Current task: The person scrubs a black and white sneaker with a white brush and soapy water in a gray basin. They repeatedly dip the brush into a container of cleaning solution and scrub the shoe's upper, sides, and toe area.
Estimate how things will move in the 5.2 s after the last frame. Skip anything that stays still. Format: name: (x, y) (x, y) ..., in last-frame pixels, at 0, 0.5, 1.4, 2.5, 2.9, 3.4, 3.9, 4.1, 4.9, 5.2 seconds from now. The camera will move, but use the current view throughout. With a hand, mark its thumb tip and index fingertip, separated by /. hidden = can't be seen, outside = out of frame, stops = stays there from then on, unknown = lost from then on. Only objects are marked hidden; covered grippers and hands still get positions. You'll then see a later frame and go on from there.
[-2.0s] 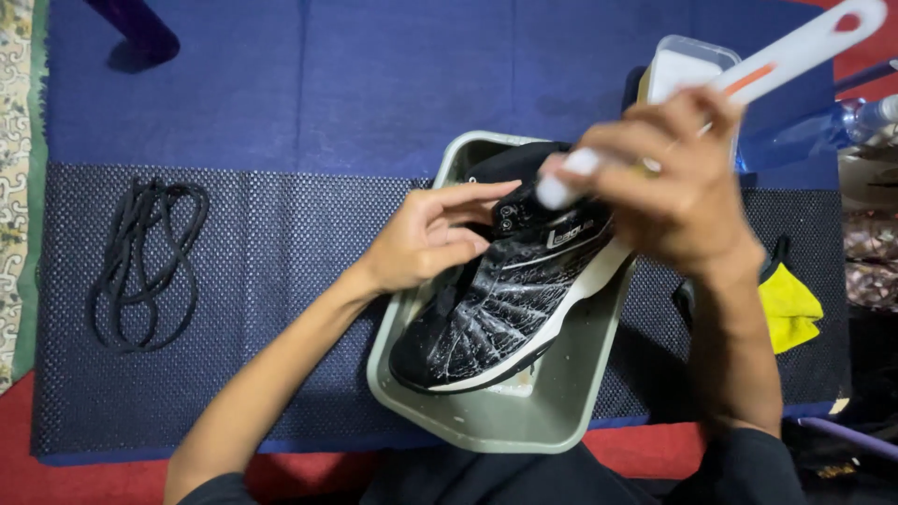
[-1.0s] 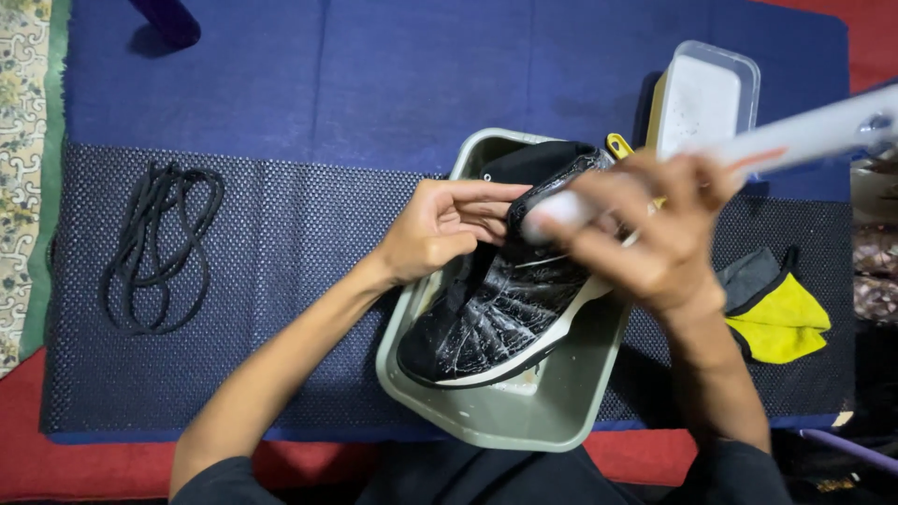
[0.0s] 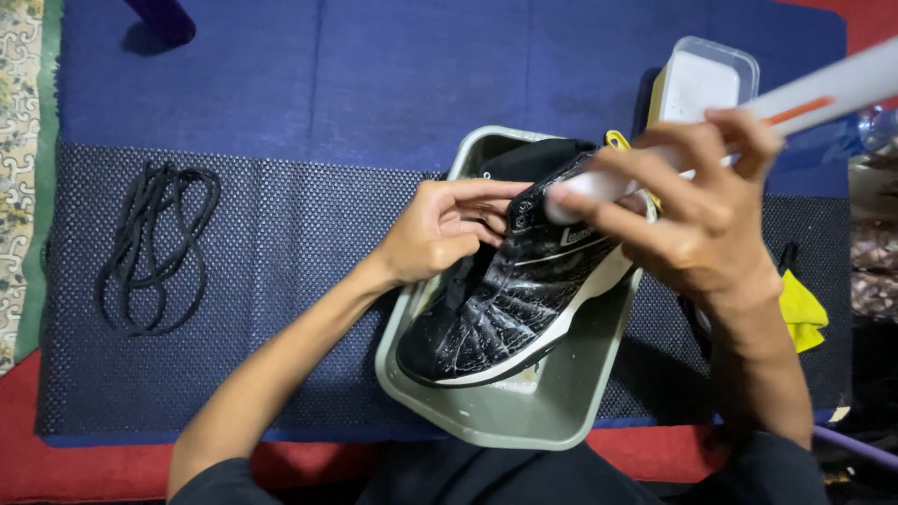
white scrub brush with orange stripe: (737, 129) (752, 172) (772, 185) (681, 150) (798, 197) outside outside (775, 175) (806, 146) (751, 173)
black and white sneaker: (519, 272) (522, 273) (532, 268) stops
left hand: (478, 241)/(528, 189) (475, 245)/(529, 186) (493, 223)/(518, 196) (503, 217)/(530, 197) (503, 226)/(527, 209) (505, 225)/(531, 208) (504, 224)/(530, 208) (506, 226)/(535, 207) (490, 229)/(534, 201) (490, 226)/(532, 206)
right hand: (544, 207)/(559, 216) (561, 244)/(607, 249) (684, 227)/(658, 216) (618, 150)/(618, 107) (746, 183)/(736, 129) (887, 93)/outside outside (769, 144)/(790, 111) (773, 138)/(805, 90) (738, 142)/(769, 99)

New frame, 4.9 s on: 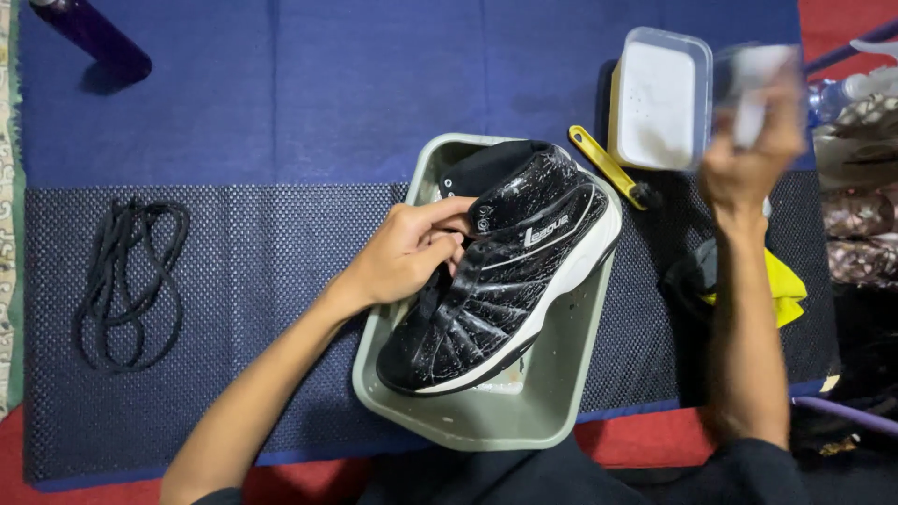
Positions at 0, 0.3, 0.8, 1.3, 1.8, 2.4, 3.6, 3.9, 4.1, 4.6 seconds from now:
white scrub brush with orange stripe: (755, 126) (706, 158) (676, 194) (682, 181) (661, 153) (616, 126) (648, 105) (634, 125) (639, 114) (616, 152)
left hand: (450, 238)/(491, 206) (449, 235)/(490, 211) (465, 223)/(492, 209) (464, 221)/(492, 208) (464, 221)/(491, 209) (464, 222)/(491, 208) (458, 236)/(488, 222) (447, 236)/(480, 233) stops
right hand: (724, 122)/(747, 73) (690, 128)/(713, 85) (634, 213)/(622, 199) (629, 214)/(611, 202) (614, 183)/(597, 167) (580, 141)/(563, 122) (570, 151)/(522, 158) (507, 186)/(488, 199) (466, 219)/(508, 215) (493, 217)/(462, 233)

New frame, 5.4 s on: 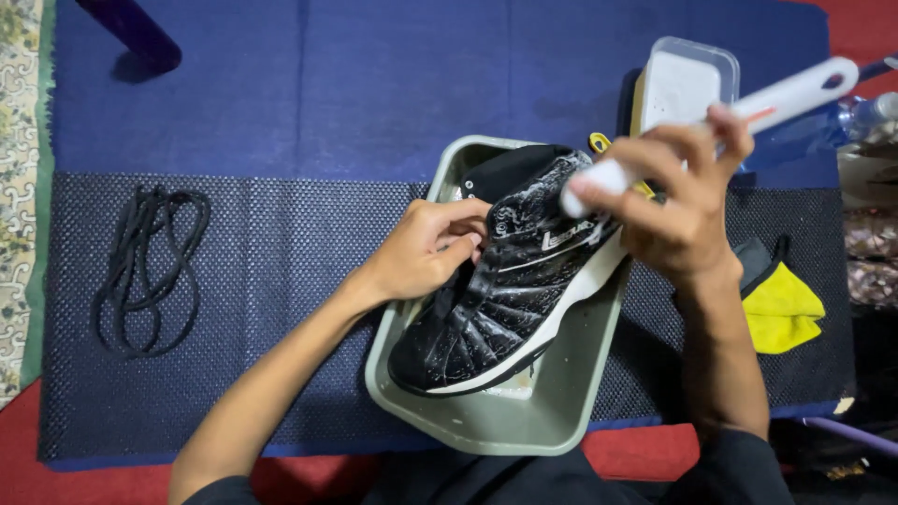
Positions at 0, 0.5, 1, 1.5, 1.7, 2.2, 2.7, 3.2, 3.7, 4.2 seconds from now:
white scrub brush with orange stripe: (709, 133) (685, 137) (667, 135) (660, 141) (689, 153) (717, 184) (688, 185) (721, 209) (732, 207) (716, 204)
right hand: (574, 193)/(565, 196) (619, 190)/(593, 190) (615, 171)/(591, 158) (609, 166)/(593, 151) (627, 191)/(609, 183) (660, 210)/(632, 218) (644, 198)/(640, 165) (665, 225)/(654, 214) (669, 234)/(630, 239) (631, 235)/(604, 250)

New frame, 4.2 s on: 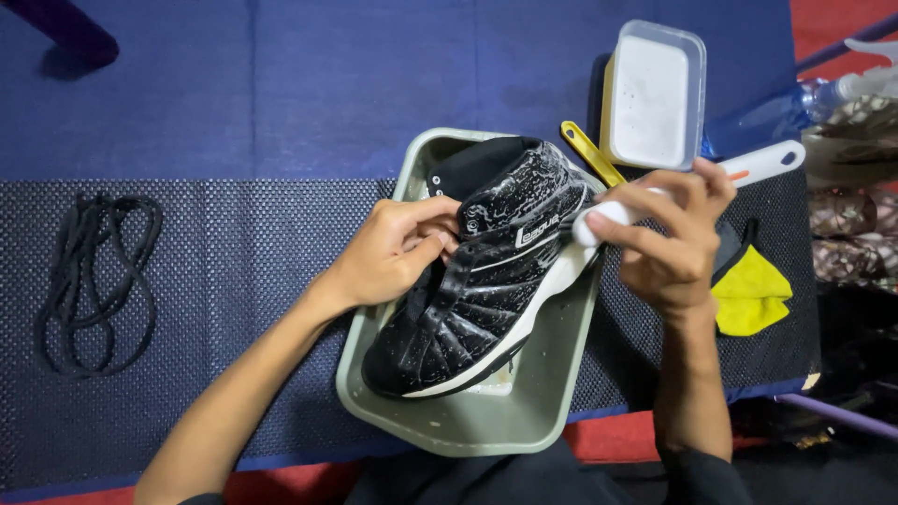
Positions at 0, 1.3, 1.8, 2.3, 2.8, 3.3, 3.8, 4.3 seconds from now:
white scrub brush with orange stripe: (688, 192) (656, 194) (688, 164) (645, 196) (581, 221) (563, 240) (614, 244) (653, 243)
left hand: (442, 235)/(472, 225) (434, 238)/(468, 213) (433, 242)/(470, 216) (433, 239)/(470, 218) (432, 243)/(471, 216) (429, 243)/(474, 215) (444, 249)/(473, 241) (432, 261)/(478, 226)
right hand: (603, 226)/(577, 242) (540, 231)/(540, 240) (519, 232)/(532, 227) (472, 268)/(496, 279) (452, 268)/(441, 272) (439, 293)/(460, 301) (482, 289)/(493, 290) (533, 286)/(515, 283)

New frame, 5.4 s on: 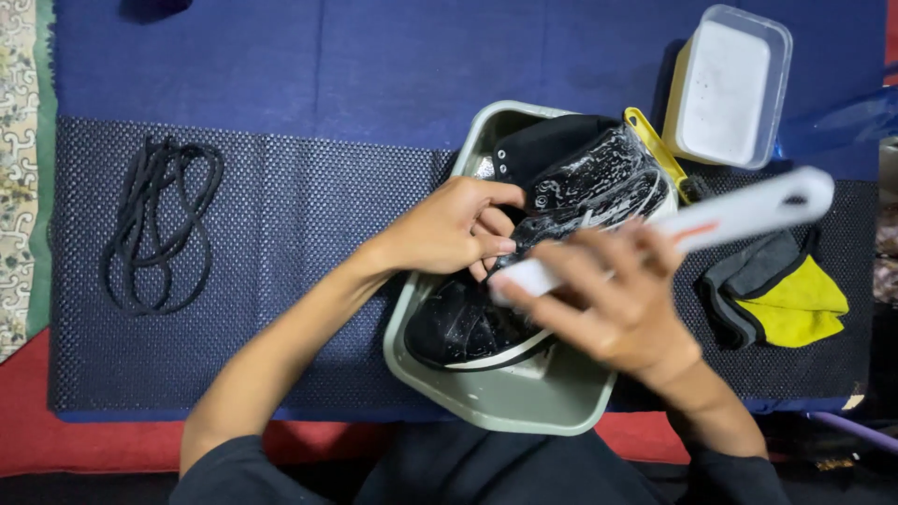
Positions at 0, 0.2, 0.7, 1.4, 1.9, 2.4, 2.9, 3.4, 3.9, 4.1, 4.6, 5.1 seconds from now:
white scrub brush with orange stripe: (662, 238) (658, 219) (657, 235) (695, 242) (620, 240) (553, 245) (538, 299) (494, 287) (566, 338) (577, 335) (662, 325) (612, 338)
left hand: (518, 246)/(532, 220) (515, 244)/(532, 219) (514, 243)/(539, 216) (517, 242)/(537, 221) (514, 243)/(530, 225) (502, 243)/(537, 193) (517, 245)/(539, 221) (506, 245)/(529, 224) (518, 245)/(536, 227) (520, 246)/(535, 230) (521, 246)/(538, 222) (520, 247)/(532, 229)
right hand: (523, 277)/(500, 282) (498, 285)/(492, 286) (485, 306)/(511, 303) (545, 309)/(543, 314) (482, 324)/(466, 316) (451, 335)/(419, 322) (442, 366)/(418, 362) (417, 345)/(397, 327) (458, 388)/(442, 378) (456, 378)/(430, 366) (533, 355)/(509, 354) (504, 370)/(488, 370)

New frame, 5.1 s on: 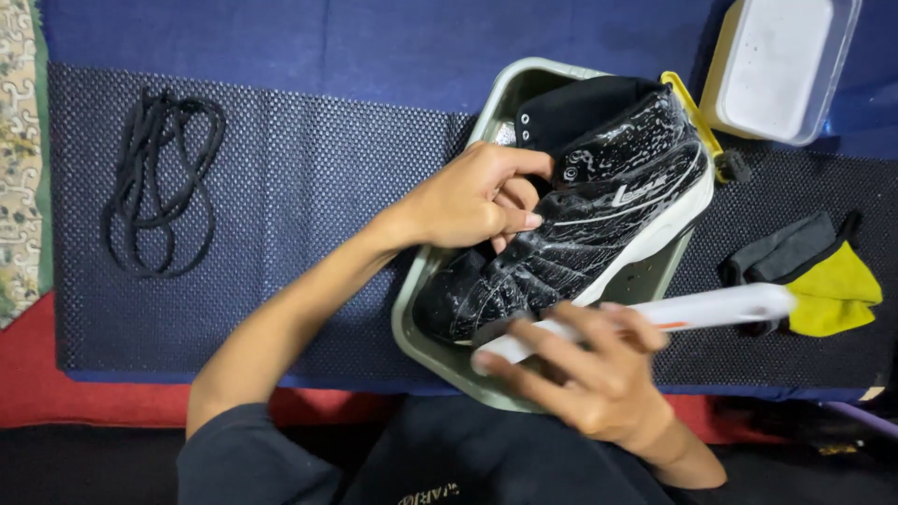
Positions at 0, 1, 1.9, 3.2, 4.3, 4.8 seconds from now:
white scrub brush with orange stripe: (634, 325) (801, 190) (815, 145) (774, 78) (846, 43) (843, 30)
black and white sneaker: (561, 217) (566, 224) (562, 229) (561, 226) (580, 219) (568, 222)
left hand: (539, 224)/(552, 205) (538, 225)/(522, 210) (522, 227)/(541, 193) (518, 227)/(550, 192) (540, 221)/(567, 182) (537, 223)/(567, 172)
right hand: (516, 353)/(500, 353) (639, 256)/(627, 262) (733, 173)/(716, 161) (685, 101)/(688, 52) (700, 93)/(658, 76) (701, 111)/(623, 102)

